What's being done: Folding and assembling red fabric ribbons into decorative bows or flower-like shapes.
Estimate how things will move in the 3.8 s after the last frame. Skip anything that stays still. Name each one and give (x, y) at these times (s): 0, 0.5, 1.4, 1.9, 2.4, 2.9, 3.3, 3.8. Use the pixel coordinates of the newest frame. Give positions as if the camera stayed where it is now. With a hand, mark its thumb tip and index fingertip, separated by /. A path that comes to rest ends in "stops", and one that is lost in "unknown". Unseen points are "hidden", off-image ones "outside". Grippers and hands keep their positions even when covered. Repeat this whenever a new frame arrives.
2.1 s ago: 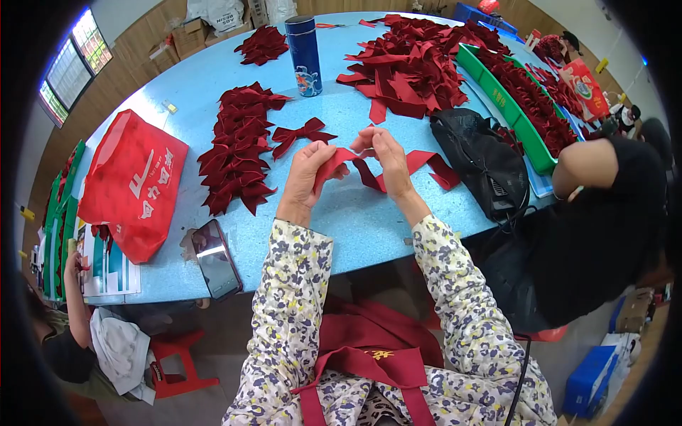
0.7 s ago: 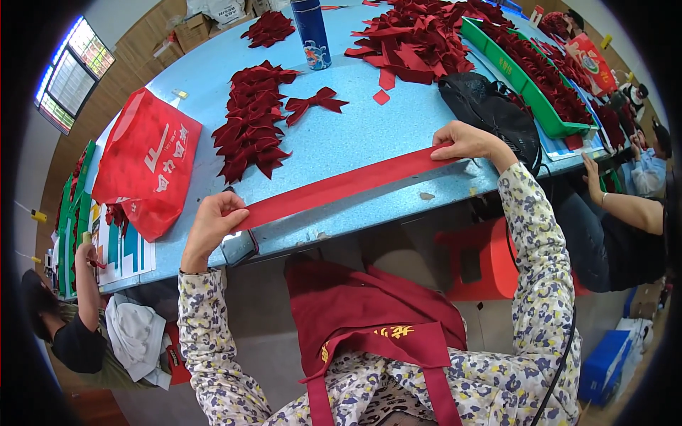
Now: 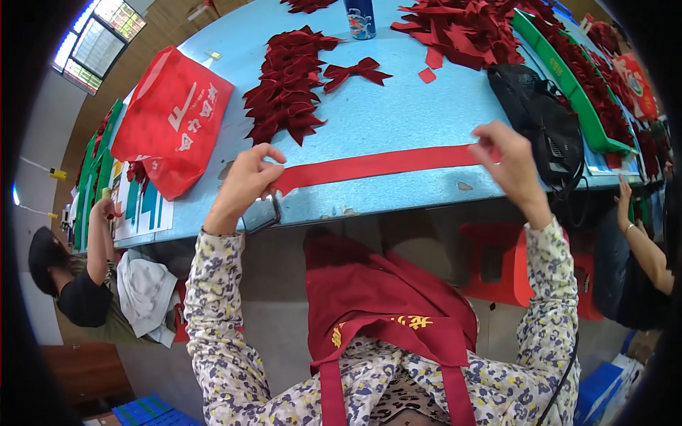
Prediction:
red velvet ribbon strip: (375, 165) (394, 150) (323, 164) (334, 159) (352, 152) (315, 162) (302, 169) (299, 172)
left hand: (282, 169)/(280, 164) (320, 147)/(319, 147) (300, 198)/(289, 164) (309, 200)/(299, 166) unknown
right hand: (473, 150)/(477, 136) (316, 179)/(317, 149) (324, 159)/(330, 155) (336, 156)/(338, 143) (360, 148)/(362, 133) (314, 159)/(314, 147) (309, 162)/(313, 152) (308, 169)/(310, 163)

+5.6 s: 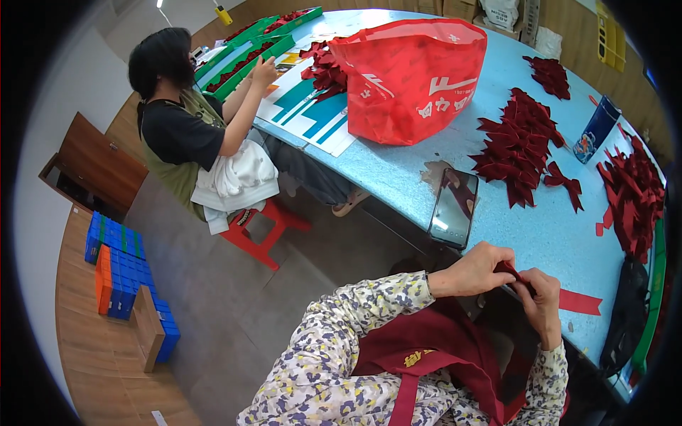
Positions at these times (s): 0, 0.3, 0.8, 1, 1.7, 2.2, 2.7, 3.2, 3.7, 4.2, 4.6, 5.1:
red velvet ribbon strip: (524, 285) (502, 311) (469, 329) (474, 327) (484, 270) (543, 289) (569, 299) (562, 297) (557, 296) stops
left hand: (510, 277)/(508, 272) (490, 308)/(492, 302) unknown
right hand: (516, 282)/(518, 278) (496, 312)/(501, 308) (468, 335)/(470, 333) (475, 334)/(478, 332) (482, 279)/(482, 268) (552, 287)/(547, 283) (573, 296)/(573, 292) (568, 292)/(568, 288) (564, 292)/(563, 287) (562, 290)/(561, 285) stops

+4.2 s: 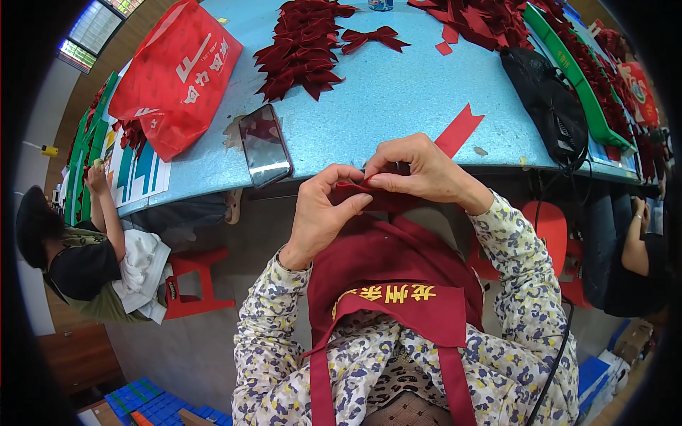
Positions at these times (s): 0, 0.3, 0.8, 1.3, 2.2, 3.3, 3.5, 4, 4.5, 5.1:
red velvet ribbon strip: (377, 197) (379, 197) (379, 200) (378, 202) (371, 188) (364, 190) (362, 192) (357, 192) (363, 187) (389, 167)
left hand: (369, 194)/(364, 181) (366, 196)/(365, 183) (366, 199)/(364, 189) (364, 200)/(362, 191) (361, 191)/(362, 186) (349, 182)/(359, 179) (347, 182)/(359, 181) (339, 180)/(354, 182) (341, 175)/(350, 181) (356, 170)/(359, 179)
right hand: (376, 183)/(371, 175) (375, 183)/(371, 175) (373, 184)/(369, 178) (373, 186)/(368, 179) (372, 190)/(369, 180) (368, 183)/(361, 176) (369, 183)/(360, 180) (370, 183)/(358, 179) (375, 180)/(370, 171) (414, 152)/(410, 145)

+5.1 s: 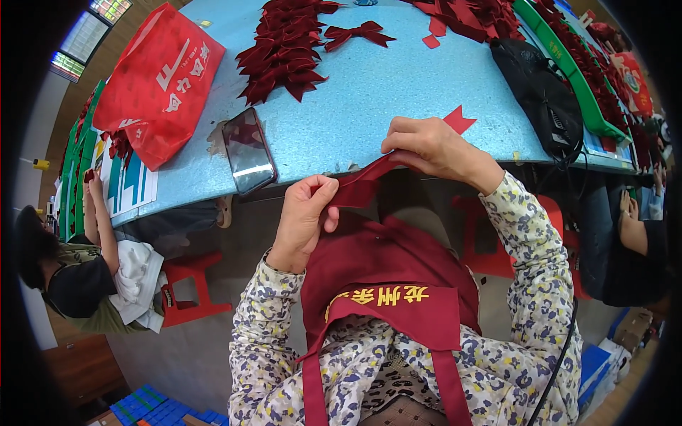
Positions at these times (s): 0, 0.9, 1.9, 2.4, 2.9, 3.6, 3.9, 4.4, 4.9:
red velvet ribbon strip: (368, 175) (372, 173) (384, 174) (364, 194) (369, 175) (390, 167) (395, 164) (423, 150) (423, 153)
left hand: (333, 181)/(337, 190) (341, 188)/(349, 193) (348, 200)/(352, 208) (343, 199)/(347, 208) (339, 189)/(348, 196) (352, 189)/(358, 194) (356, 188)/(362, 192) (376, 185)/(381, 190) (374, 188)/(380, 194)
right hand: (395, 157)/(390, 150) (408, 152)/(402, 147) (448, 113)/(438, 108) (379, 186)/(370, 179) (381, 163)/(375, 157) (408, 149)/(400, 145) (416, 143)/(412, 138) (452, 122)/(450, 116) (454, 132)/(450, 124)

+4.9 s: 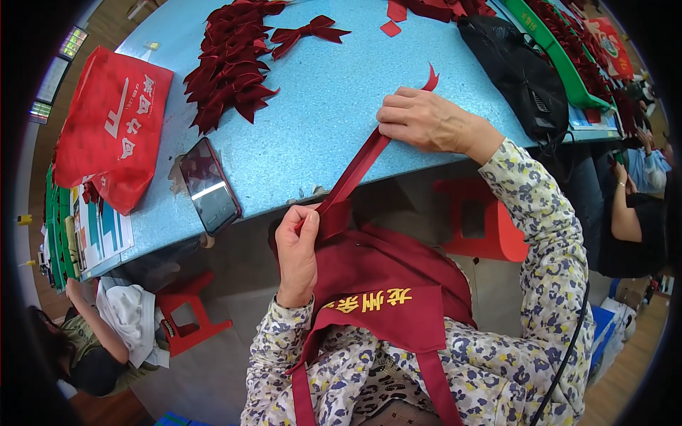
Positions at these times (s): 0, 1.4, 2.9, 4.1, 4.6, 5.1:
red velvet ribbon strip: (360, 165) (314, 199) (291, 218) (275, 219) (269, 221) (265, 218)
left hand: (314, 212)/(322, 217) (289, 228)/(296, 230) (276, 230)/(280, 228) (258, 217)/(265, 218) (255, 215)/(259, 214) (259, 221)/(259, 218)
right hand: (394, 134)/(388, 126) (312, 179)/(333, 156) (295, 207)/(297, 196) (276, 211)/(276, 200) (272, 210)/(273, 201) (265, 213)/(272, 203)

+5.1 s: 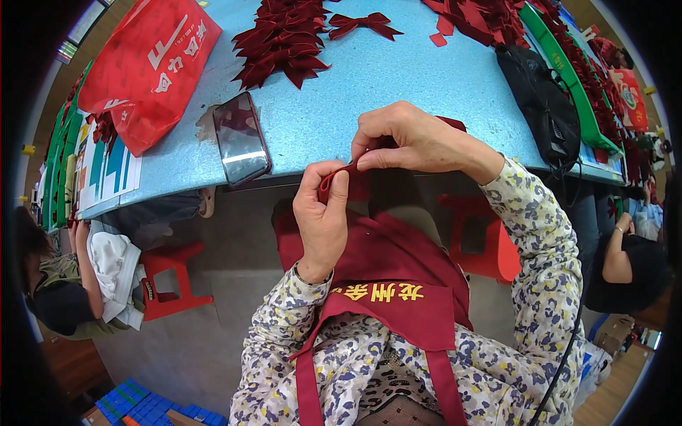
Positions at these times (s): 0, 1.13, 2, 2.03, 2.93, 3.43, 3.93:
red velvet ribbon strip: (353, 171) (308, 192) (259, 230) (260, 230) (266, 220) (282, 202) (289, 197)
left hand: (342, 173)/(340, 171) (305, 193)/(300, 192) (264, 227)/(255, 229) (264, 226)/(255, 229) (265, 217)/(257, 217) (282, 199)/(267, 201) (295, 189)/(282, 178)
right hand: (362, 164)/(366, 157) (310, 182)/(310, 173) (264, 223)/(252, 225) (265, 222)/(253, 224) (268, 210)/(264, 207) (281, 187)/(277, 183) (300, 186)/(291, 178)

